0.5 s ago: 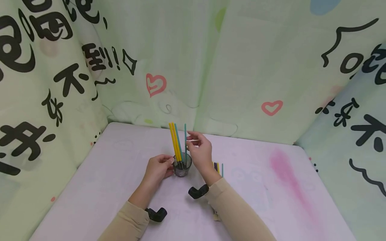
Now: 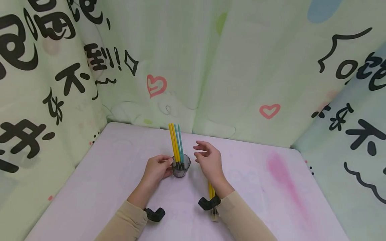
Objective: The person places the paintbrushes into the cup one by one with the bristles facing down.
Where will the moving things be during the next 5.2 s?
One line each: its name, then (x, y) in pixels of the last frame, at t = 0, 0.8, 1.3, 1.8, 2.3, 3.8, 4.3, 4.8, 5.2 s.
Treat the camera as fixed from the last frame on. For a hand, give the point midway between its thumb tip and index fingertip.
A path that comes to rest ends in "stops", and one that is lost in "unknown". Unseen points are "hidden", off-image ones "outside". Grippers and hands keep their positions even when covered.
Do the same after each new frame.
thin teal paintbrush: (221, 185) (221, 185) (221, 185) (221, 187) (221, 187) (214, 173) (206, 157) (201, 145) (195, 142)
right hand: (200, 146) (220, 159) (228, 166) (225, 172) (226, 172) (220, 155) (216, 141) (213, 131) (204, 129)

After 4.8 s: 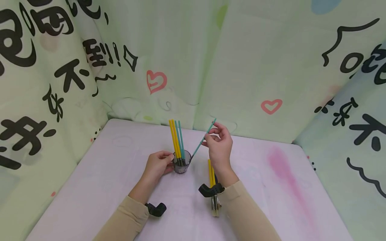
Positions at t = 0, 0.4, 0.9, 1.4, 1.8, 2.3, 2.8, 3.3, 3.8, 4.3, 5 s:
thin teal paintbrush: (201, 142) (195, 139) (190, 143) (186, 144) stops
thin yellow paintbrush: (220, 184) (220, 184) (220, 184) (220, 184) (220, 184) (220, 184) (220, 184) (219, 185) (221, 185) (221, 182) (215, 171)
right hand: (214, 128) (205, 126) (197, 130) (199, 137) (208, 144) (218, 152) (224, 163) (225, 167) (225, 168) (224, 166) (221, 154)

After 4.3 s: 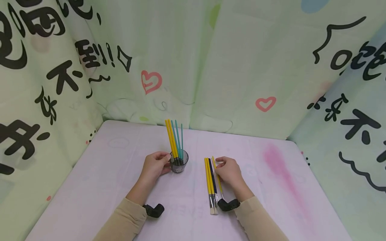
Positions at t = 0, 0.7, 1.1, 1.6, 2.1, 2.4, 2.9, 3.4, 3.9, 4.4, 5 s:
thin yellow paintbrush: (218, 180) (212, 169) (207, 159) (200, 138) (191, 141) (189, 143) (185, 143) stops
right hand: (221, 164) (218, 152) (215, 142) (212, 127) (199, 129) (196, 134) (196, 145) (205, 150) (212, 155) (217, 163) (212, 169)

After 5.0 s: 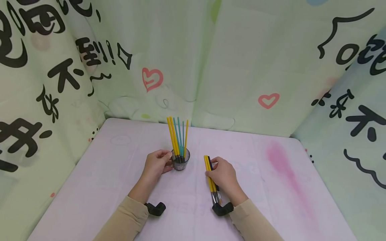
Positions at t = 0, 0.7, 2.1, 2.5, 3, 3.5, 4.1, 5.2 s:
thin black paintbrush: (217, 181) (215, 180) (217, 178) (218, 178) (214, 168) (207, 151) (196, 137) (187, 142)
right hand: (213, 166) (219, 164) (218, 166) (218, 165) (216, 155) (215, 138) (208, 128) (198, 142)

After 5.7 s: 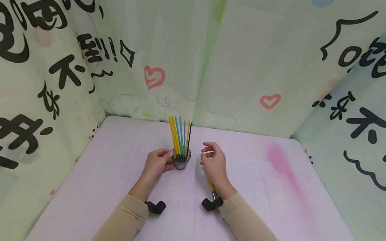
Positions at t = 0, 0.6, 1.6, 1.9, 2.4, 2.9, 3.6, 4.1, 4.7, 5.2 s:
dark navy paintbrush: (214, 178) (214, 178) (215, 178) (215, 179) (216, 178) (216, 178) (213, 169) (205, 150) (198, 137) (193, 142)
right hand: (207, 148) (220, 158) (221, 166) (220, 167) (218, 168) (217, 168) (215, 155) (212, 138) (208, 130) (200, 135)

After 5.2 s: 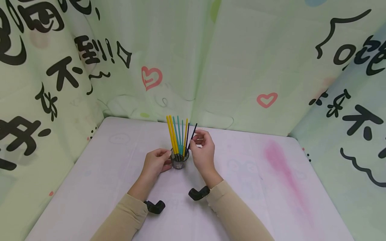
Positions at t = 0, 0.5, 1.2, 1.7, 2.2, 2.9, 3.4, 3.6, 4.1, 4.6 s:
thick yellow paintbrush: (212, 180) (212, 180) (212, 180) (212, 180) (212, 181) (212, 177) (208, 160) (206, 154) (202, 141) (200, 137)
right hand: (198, 135) (197, 140) (209, 150) (215, 161) (215, 166) (214, 163) (215, 146) (214, 141) (213, 134) (209, 130)

